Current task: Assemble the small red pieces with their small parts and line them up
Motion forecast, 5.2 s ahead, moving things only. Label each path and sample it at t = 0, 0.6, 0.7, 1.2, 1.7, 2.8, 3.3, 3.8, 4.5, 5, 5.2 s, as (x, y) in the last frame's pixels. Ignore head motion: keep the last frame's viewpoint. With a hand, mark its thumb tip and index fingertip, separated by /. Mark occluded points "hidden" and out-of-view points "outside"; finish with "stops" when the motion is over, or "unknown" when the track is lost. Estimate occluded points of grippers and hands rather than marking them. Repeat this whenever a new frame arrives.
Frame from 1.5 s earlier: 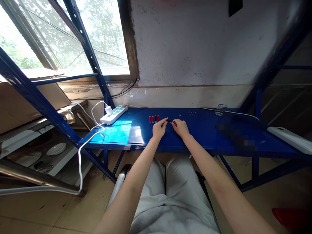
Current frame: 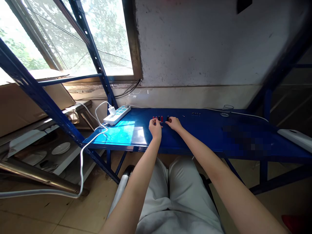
small black piece: (168, 119) (166, 119) (166, 119) (166, 119) (166, 119) (166, 119) (166, 121) (171, 122) stops
left hand: (157, 119)/(158, 119) (159, 120)/(160, 121) (162, 120)/(163, 123) (172, 125)/(172, 130) (169, 123)/(170, 128) (159, 120)/(162, 124) (161, 119)/(163, 124) (170, 122)/(170, 121) (172, 122)/(172, 124) (170, 120)/(170, 127) (169, 120)/(169, 128)
right hand: (166, 122)/(167, 122) (167, 124)/(169, 122) (170, 123)/(172, 123) (183, 119)/(182, 125) (182, 119)/(182, 125) (165, 124)/(168, 123) (166, 122)/(167, 123) (173, 123)/(173, 124) (176, 123)/(176, 127) stops

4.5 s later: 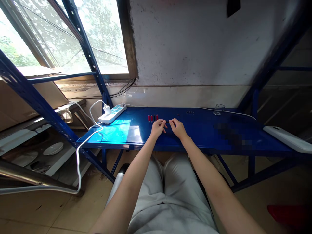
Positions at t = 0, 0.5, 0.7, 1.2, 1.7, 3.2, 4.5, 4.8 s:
small black piece: (167, 122) (166, 121) (166, 121) (163, 121) (166, 121) (176, 116) stops
small translucent insert: hidden hidden hidden (169, 120) (170, 118) (179, 114) stops
left hand: (166, 121)/(167, 123) (165, 118)/(164, 126) (164, 118)/(164, 126) (160, 117)/(162, 124) (164, 120)/(165, 122) (161, 122)/(163, 122) (162, 123)/(163, 122) (154, 119)/(155, 119)
right hand: (171, 122)/(170, 125) (170, 121)/(170, 127) (170, 121)/(170, 127) (172, 120)/(173, 126) (176, 118)/(174, 122) (176, 117)/(177, 118) (177, 118)/(177, 119) (177, 120)/(178, 118)

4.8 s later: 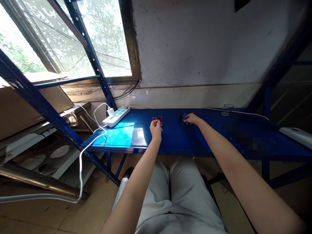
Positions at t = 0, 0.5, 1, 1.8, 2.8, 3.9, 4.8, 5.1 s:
small red piece: (161, 119) (161, 119) (162, 120) (162, 120) (176, 121) (173, 124) (170, 122) (171, 127)
left hand: (159, 121)/(160, 121) (154, 121)/(154, 122) (155, 122)/(154, 122) (155, 122)/(154, 122) (174, 125)/(171, 120) (173, 125)/(172, 124) (167, 120)/(168, 124) (170, 122)/(170, 125)
right hand: (183, 121)/(184, 119) (170, 123)/(170, 121) (161, 125)/(161, 121) (161, 123)/(161, 122) (178, 121)/(174, 118) (178, 120)/(177, 126) (182, 117)/(181, 125) (173, 125)/(173, 127)

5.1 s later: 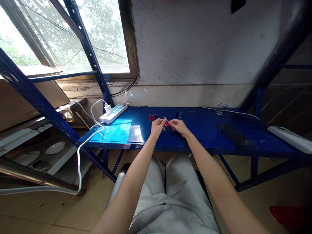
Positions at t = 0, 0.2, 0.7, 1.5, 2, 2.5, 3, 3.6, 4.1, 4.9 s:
small red piece: (167, 124) (166, 124) (168, 124) (183, 117) (179, 116) (178, 116) stops
small translucent insert: (166, 119) (167, 119) (169, 119) hidden hidden hidden (181, 118) stops
left hand: (166, 119)/(167, 122) (166, 119)/(167, 122) (167, 120)/(168, 123) (165, 119)/(168, 123) (165, 119)/(168, 124) (165, 119)/(168, 124) (166, 120)/(168, 124) (165, 119)/(168, 124) (161, 118)/(164, 123) (148, 118)/(152, 120)
right hand: (169, 122)/(169, 125) (169, 123)/(169, 125) (167, 125)/(167, 125) (182, 118)/(184, 120) (177, 118)/(178, 119) (176, 118)/(178, 119) (181, 120)/(181, 120) (179, 119)/(180, 120) (179, 120)/(180, 120) (159, 122)/(159, 117)

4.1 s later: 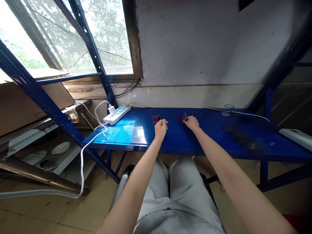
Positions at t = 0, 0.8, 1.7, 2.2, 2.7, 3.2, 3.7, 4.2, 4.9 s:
small black piece: (159, 118) (159, 118) (160, 119) (165, 121) (171, 121) (175, 123) (174, 122) (173, 122) (171, 122)
left hand: (165, 119)/(168, 124) (151, 119)/(156, 122) (151, 119)/(157, 122) (165, 119)/(164, 118) (169, 120)/(168, 121) (173, 122)/(172, 123) (172, 121)/(171, 124) (170, 121)/(170, 122) (168, 119)/(168, 126)
right hand: (183, 121)/(185, 121) (162, 123)/(162, 119) (159, 122)/(159, 119) (167, 121)/(164, 120) (177, 120)/(174, 116) (178, 119)/(180, 126) (177, 119)/(179, 126) (177, 119)/(176, 124) (175, 120)/(176, 125)

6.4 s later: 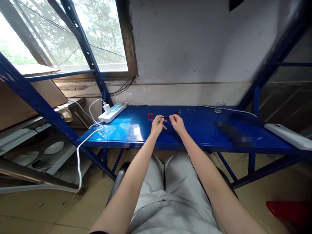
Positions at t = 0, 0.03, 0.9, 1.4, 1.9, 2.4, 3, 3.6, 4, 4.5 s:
left hand: (164, 118)/(164, 118) (164, 118)/(164, 118) (163, 118)/(164, 122) (161, 116)/(162, 124) (162, 118)/(163, 119) (163, 118)/(163, 118) (162, 117)/(163, 122) (162, 116)/(163, 122) (158, 115)/(160, 120) (165, 117)/(164, 122)

